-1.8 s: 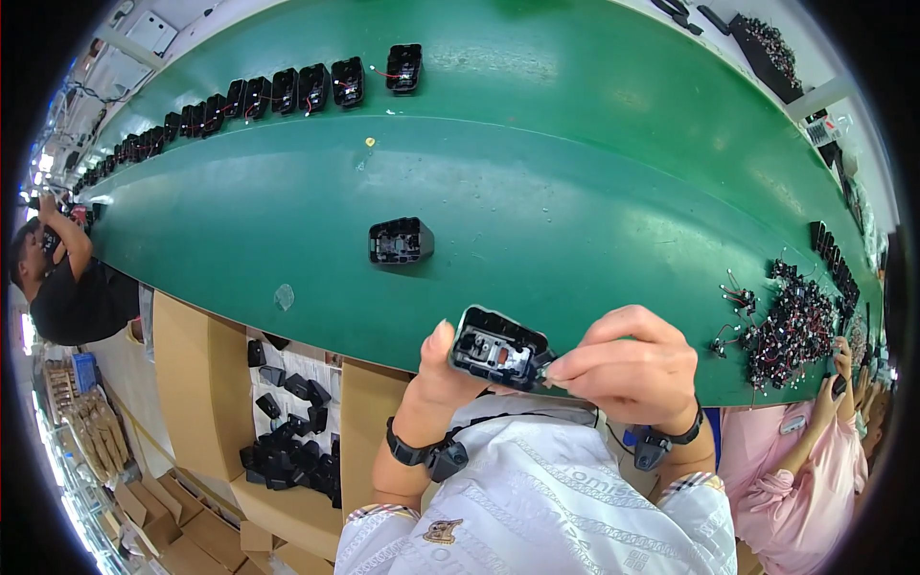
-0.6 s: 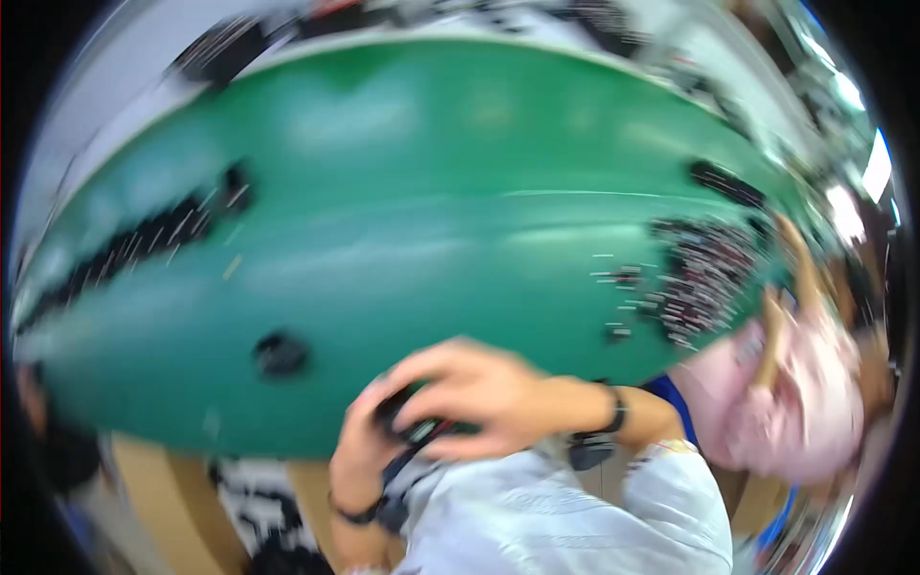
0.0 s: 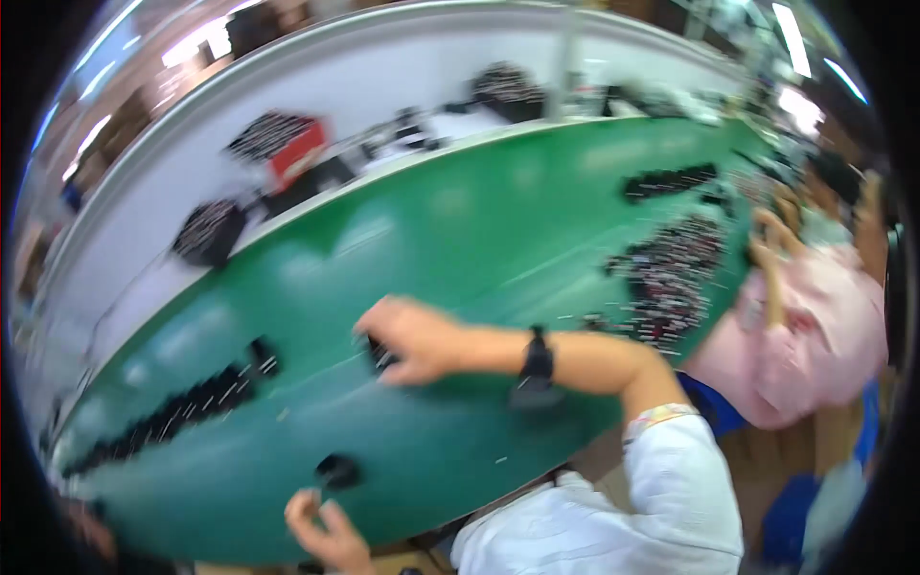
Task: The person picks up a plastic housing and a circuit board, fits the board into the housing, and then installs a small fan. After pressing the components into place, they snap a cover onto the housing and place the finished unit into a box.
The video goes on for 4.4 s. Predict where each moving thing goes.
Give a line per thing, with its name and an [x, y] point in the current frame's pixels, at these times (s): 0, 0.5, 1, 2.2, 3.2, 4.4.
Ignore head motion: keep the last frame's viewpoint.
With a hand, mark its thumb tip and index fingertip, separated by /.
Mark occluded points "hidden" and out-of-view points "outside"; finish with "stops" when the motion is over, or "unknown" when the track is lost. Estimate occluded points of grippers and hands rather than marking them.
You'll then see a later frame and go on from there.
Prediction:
black plastic housing: [381, 352] [292, 337] [277, 343] stops
black plastic housing: [338, 471] [350, 470] [348, 474] [414, 450] [421, 443] [450, 450]
small circuit board with wires: hidden hidden hidden [482, 394] [489, 380] [469, 437]
left hand: [331, 506]/[300, 491] [367, 483]/[325, 467] [362, 470]/[329, 456] [433, 453]/[395, 426] [446, 457]/[391, 423] [482, 462]/[416, 427]
right hand: [389, 375]/[362, 332] [298, 359]/[274, 315] [539, 325]/[532, 310] [489, 377]/[482, 381] [505, 377]/[493, 367] [477, 448]/[474, 442]

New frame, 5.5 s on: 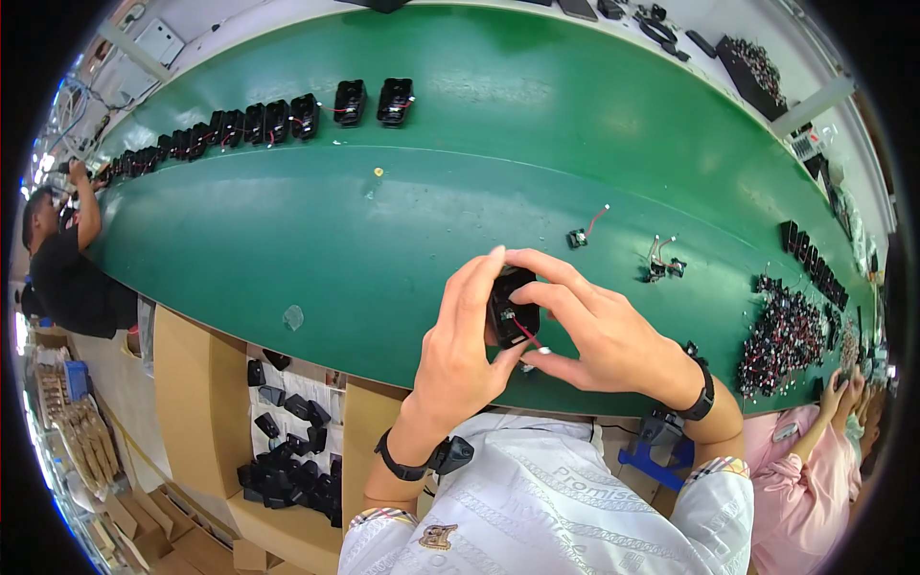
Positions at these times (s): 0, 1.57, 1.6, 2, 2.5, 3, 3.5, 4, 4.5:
black plastic housing: [513, 306] [443, 114] stops
black plastic housing: hidden [321, 349] [347, 336] [449, 306] [449, 306] [519, 323] [544, 334] [552, 335] [562, 342]
small circuit board with wires: [576, 239] hidden hidden [590, 255] [581, 273] [580, 314] [575, 316] [592, 314] [569, 321]
left hand: [526, 337]/[496, 248] [334, 363]/[295, 326] [362, 349]/[322, 310] [432, 293]/[405, 256] [498, 327]/[459, 262] [532, 341]/[510, 291] [557, 344]/[529, 316] [564, 339]/[533, 328] [564, 337]/[557, 333]
right hand: [537, 357]/[526, 299] [588, 240]/[613, 244] [584, 239]/[609, 242] [589, 256]/[592, 243] [587, 277]/[584, 271] [583, 314]/[583, 306] [580, 321]/[590, 321] [592, 319]/[601, 321] [571, 326]/[578, 321]

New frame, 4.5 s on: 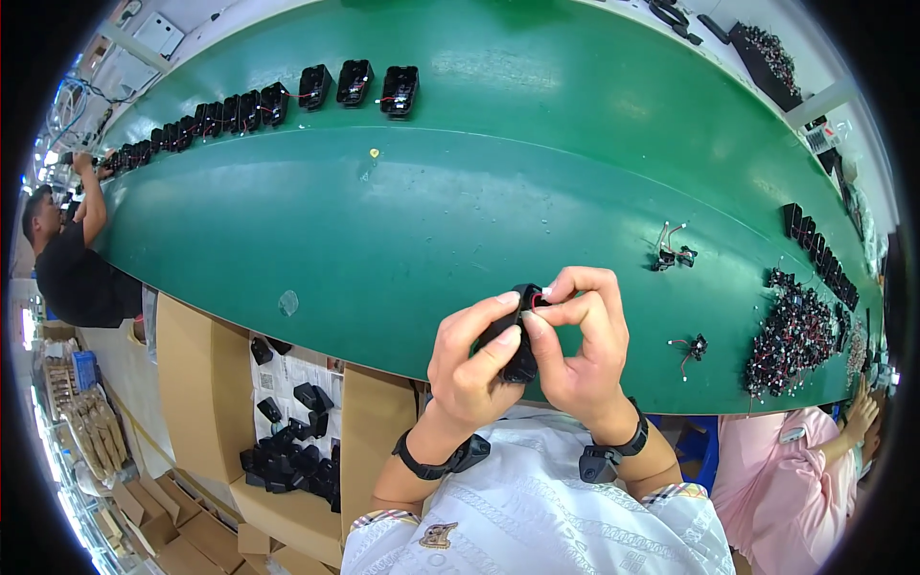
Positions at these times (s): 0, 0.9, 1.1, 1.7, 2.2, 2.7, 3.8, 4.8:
black plastic housing: [515, 338] [457, 182] [460, 88] [425, 97] stops
black plastic housing: hidden hidden hidden [328, 406] [371, 364] [529, 357] [544, 358] [510, 358]
small circuit board with wires: [492, 364] [492, 364] [492, 364] [492, 364] [561, 332] [584, 354] [572, 350] [515, 346]
left hand: [528, 331]/[507, 328] [331, 325]/[308, 287] [284, 360]/[259, 359] [337, 411]/[322, 397] [407, 386]/[370, 325] [518, 371]/[535, 312] [518, 336]/[566, 326] [470, 309]/[543, 303]
right hand: [533, 319]/[540, 314] [501, 219]/[460, 140] [472, 113]/[462, 59] [555, 354]/[546, 306] [563, 342]/[561, 333] [577, 367]/[588, 365] [566, 364]/[563, 353] [542, 372]/[527, 325]

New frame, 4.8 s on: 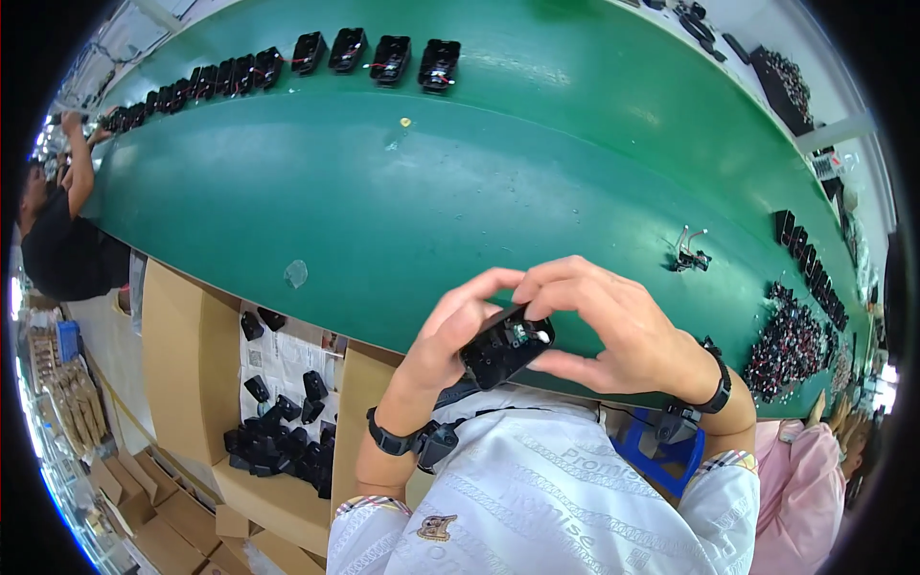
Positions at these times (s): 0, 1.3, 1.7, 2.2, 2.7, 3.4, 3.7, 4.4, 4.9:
black plastic housing: [505, 346] [507, 348] [521, 339] [507, 331] [503, 333] [440, 69] stops
black plastic housing: hidden hidden hidden hidden hidden hidden [280, 312] [244, 340] [396, 245]
small circuit board with wires: [519, 332] hidden hidden [502, 343] [496, 345] hidden hidden hidden hidden
small circuit board with wires: hidden hidden hidden hidden hidden hidden hidden [711, 271] [640, 316]
left hand: [461, 288]/[540, 289] [512, 267]/[511, 312] [533, 262]/[520, 309] [492, 243]/[527, 310] [476, 254]/[506, 307] [271, 350]/[240, 343] [290, 327]/[259, 312] [259, 327]/[230, 325] [395, 276]/[402, 224]
right hand: [535, 364]/[523, 311] [540, 350]/[533, 346] [547, 348]/[548, 341] [519, 349]/[515, 341] [524, 375]/[522, 336] [443, 100]/[460, 70] [539, 124]/[550, 90] [703, 280]/[708, 269] [639, 313]/[639, 306]

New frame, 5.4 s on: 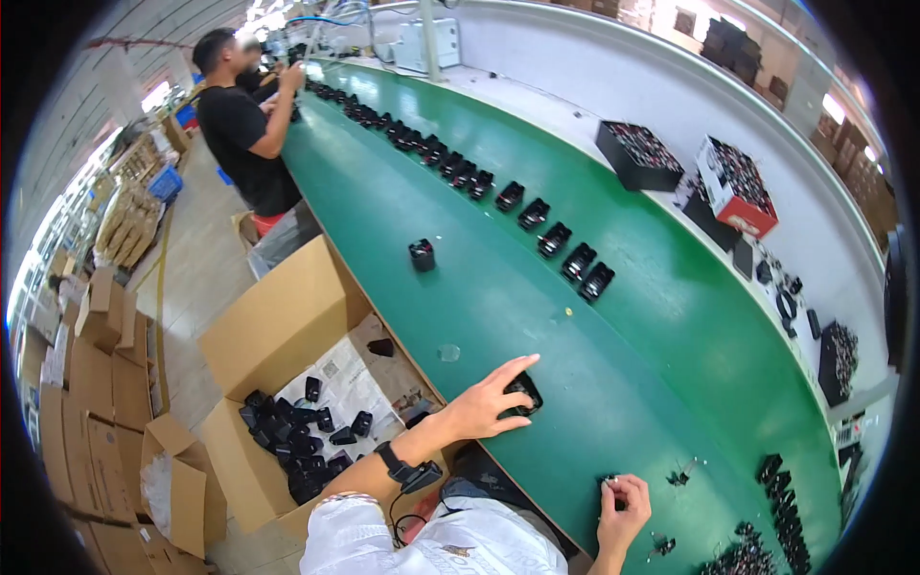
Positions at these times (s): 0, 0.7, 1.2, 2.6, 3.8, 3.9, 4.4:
black plastic housing: [520, 394] [585, 451] [609, 464] [616, 469] stops
left hand: [527, 421]/[528, 405] [563, 479]/[588, 426] [579, 493]/[613, 445] [589, 486]/[615, 450] [592, 490]/[627, 449] [589, 489]/[627, 446] [583, 488]/[626, 444]
right hand: [609, 485]/[614, 485] [603, 490]/[612, 492] [597, 489]/[601, 476] [593, 469]/[613, 465] [615, 504]/[623, 486] stops

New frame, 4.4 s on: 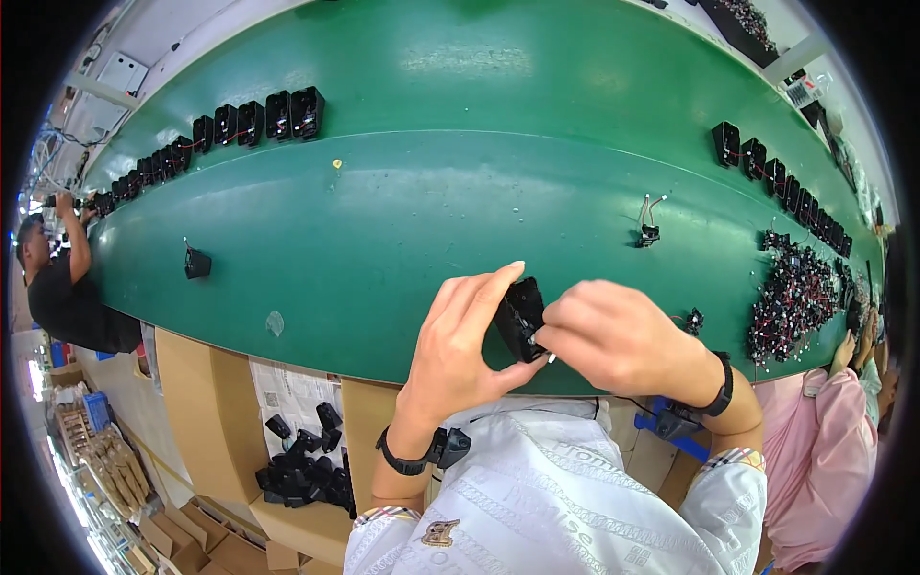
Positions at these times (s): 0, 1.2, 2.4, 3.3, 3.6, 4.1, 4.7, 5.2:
black plastic housing: [522, 319] [511, 346] [499, 330] [330, 102] stops
black plastic housing: [197, 263] [197, 263] [197, 263] [209, 258] [286, 271] [496, 304] [497, 287] [497, 287]
small circuit board with wires: [533, 342] [534, 333] [503, 345] hidden hidden hidden hidden hidden
small circuit board with wires: hidden hidden hidden hidden hidden [519, 311] [549, 340] [547, 344]
left hand: [521, 351]/[521, 264] [531, 322]/[498, 321] [522, 378]/[497, 266] [230, 249]/[199, 239] [314, 278]/[281, 233] [482, 333]/[502, 261] [535, 348]/[540, 318] [523, 330]/[534, 312]
right hand: [566, 350]/[555, 335] [542, 333]/[557, 339] [537, 382]/[519, 317] [378, 116]/[367, 84] [442, 186]/[428, 157] [539, 322]/[532, 312] [563, 342]/[560, 327] [558, 348]/[555, 335]

